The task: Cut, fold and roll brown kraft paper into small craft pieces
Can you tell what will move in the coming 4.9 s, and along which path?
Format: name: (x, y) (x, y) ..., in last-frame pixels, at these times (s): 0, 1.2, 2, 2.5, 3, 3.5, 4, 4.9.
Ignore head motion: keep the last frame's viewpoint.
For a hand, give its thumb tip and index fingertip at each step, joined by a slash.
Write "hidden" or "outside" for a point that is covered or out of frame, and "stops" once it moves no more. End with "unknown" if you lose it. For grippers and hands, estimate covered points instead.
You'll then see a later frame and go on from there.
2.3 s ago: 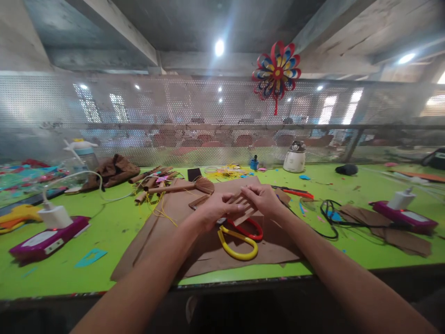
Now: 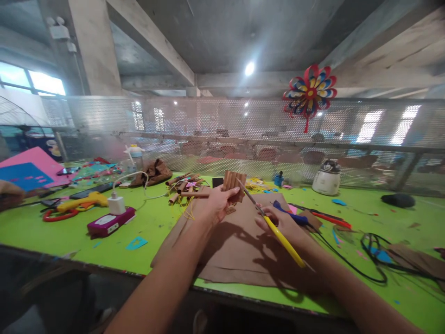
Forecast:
pleated brown paper piece: (234, 185) (237, 187) (237, 188) (238, 190) (243, 194) (244, 195) (236, 188) (236, 186)
left hand: (240, 189)/(237, 186) (241, 190)/(239, 187) (240, 190)/(239, 188) (235, 184)/(238, 186) (240, 188)/(245, 187) (242, 188)/(246, 187) (233, 184)/(236, 188) (230, 182)/(235, 187)

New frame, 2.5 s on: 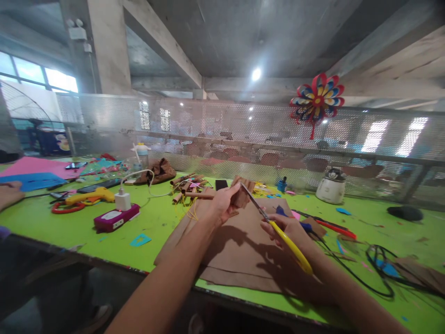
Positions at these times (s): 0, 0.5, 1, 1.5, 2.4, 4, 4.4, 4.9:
pleated brown paper piece: (243, 192) (248, 197) (249, 197) (242, 191) (241, 188) (251, 197) stops
left hand: (240, 187)/(244, 189) (246, 191)/(251, 189) (248, 191)/(252, 190) (238, 187)/(241, 190) (236, 184)/(240, 189) (247, 193)/(251, 194) stops

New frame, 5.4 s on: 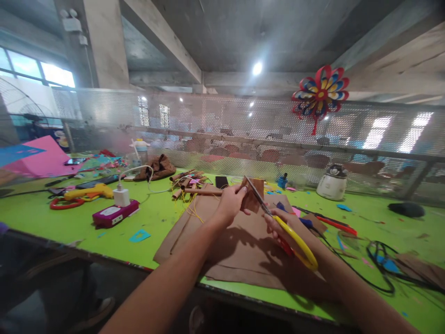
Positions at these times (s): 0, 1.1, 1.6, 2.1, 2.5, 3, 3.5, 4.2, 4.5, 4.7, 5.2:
pleated brown paper piece: (253, 195) (253, 196) (252, 196) (251, 196) (251, 200) (249, 202) (247, 209) (253, 225) (262, 229) (264, 226) (267, 216)
yellow and red handled scissors: (280, 225) (279, 224) (280, 224) (279, 224) (280, 224) (281, 221) (283, 217) (284, 228) (290, 233) stops
left hand: (250, 189)/(253, 190) (248, 186)/(255, 190) (248, 186)/(255, 189) (248, 185)/(254, 189) (248, 186)/(252, 193) (250, 187)/(251, 193) (255, 198)/(253, 204) (262, 215)/(254, 220) (272, 217)/(267, 225) (274, 219)/(270, 224) (268, 212)/(275, 206)
right hand: (264, 220)/(264, 221) (263, 218)/(265, 223) (262, 218)/(264, 221) (263, 219)/(264, 223) (265, 220)/(266, 224) (267, 216)/(268, 220) (277, 215)/(279, 209) (284, 223)/(285, 217) (270, 214)/(271, 220) (271, 212)/(276, 220) (279, 206)/(282, 214)

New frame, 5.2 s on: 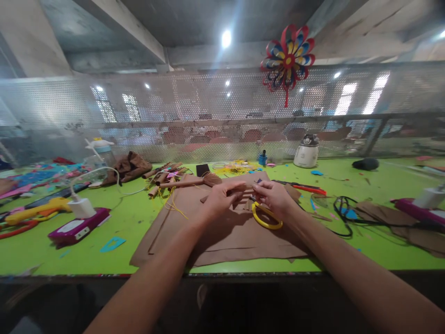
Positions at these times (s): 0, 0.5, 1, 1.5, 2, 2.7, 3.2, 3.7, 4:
pleated brown paper piece: (242, 198) (242, 195) (244, 194) (245, 196) (242, 187) (243, 192) (243, 195) (245, 204) (243, 202)
left hand: (242, 194)/(249, 187) (244, 191)/(248, 184) (245, 190)/(250, 181) (247, 191)/(253, 183) (241, 186)/(243, 180) (244, 188)/(247, 189) (243, 191)/(245, 196) (250, 208)/(254, 205) (249, 214)/(245, 208)
right hand: (252, 186)/(257, 193) (253, 185)/(252, 187) (255, 183)/(255, 184) (254, 187)/(253, 187) (265, 173)/(265, 179) (248, 190)/(246, 187) (250, 191)/(248, 195) (252, 193)/(254, 199) (251, 194)/(247, 195)

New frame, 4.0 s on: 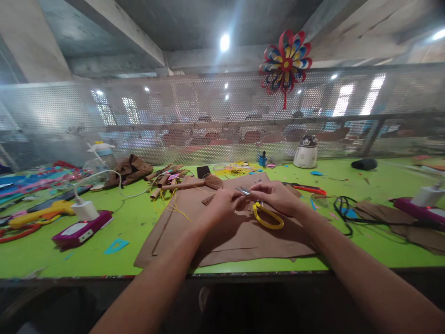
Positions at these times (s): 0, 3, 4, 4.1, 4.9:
pleated brown paper piece: (245, 203) (249, 195) (250, 187) stops
left hand: (251, 215)/(247, 209) (246, 203)/(251, 205) (249, 196)/(248, 199) stops
right hand: (252, 195)/(248, 196) (246, 197)/(245, 185) (248, 193)/(246, 190) (248, 193)/(248, 194) (247, 192)/(250, 196)

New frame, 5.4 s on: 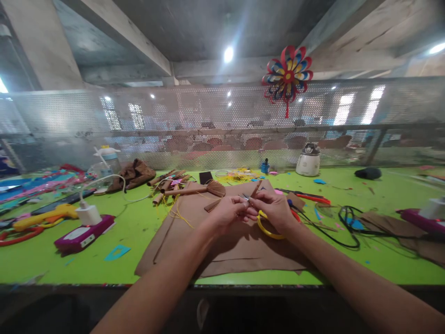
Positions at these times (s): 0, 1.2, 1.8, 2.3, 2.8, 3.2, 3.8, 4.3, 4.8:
pleated brown paper piece: (254, 193) (249, 198) (232, 203) hidden hidden hidden hidden hidden hidden
folded brown paper strip: (212, 204) (212, 204) (217, 203) (232, 196) (238, 196) (237, 194) (237, 196) (241, 196) (243, 198)
left hand: (253, 204)/(252, 208) (248, 209)/(249, 213) (219, 207)/(213, 208) (226, 201)/(225, 204) (241, 196)/(238, 201) (232, 188)/(229, 193) (231, 185)/(231, 191) (232, 189)/(234, 191) (236, 191)/(239, 192)
right hand: (251, 201)/(251, 204) (248, 206)/(248, 209) (233, 197)/(240, 201) (241, 195)/(243, 201) (242, 198)/(241, 193) (240, 205)/(240, 202) (238, 206)/(237, 201) (253, 183)/(251, 192) (252, 187)/(253, 197)

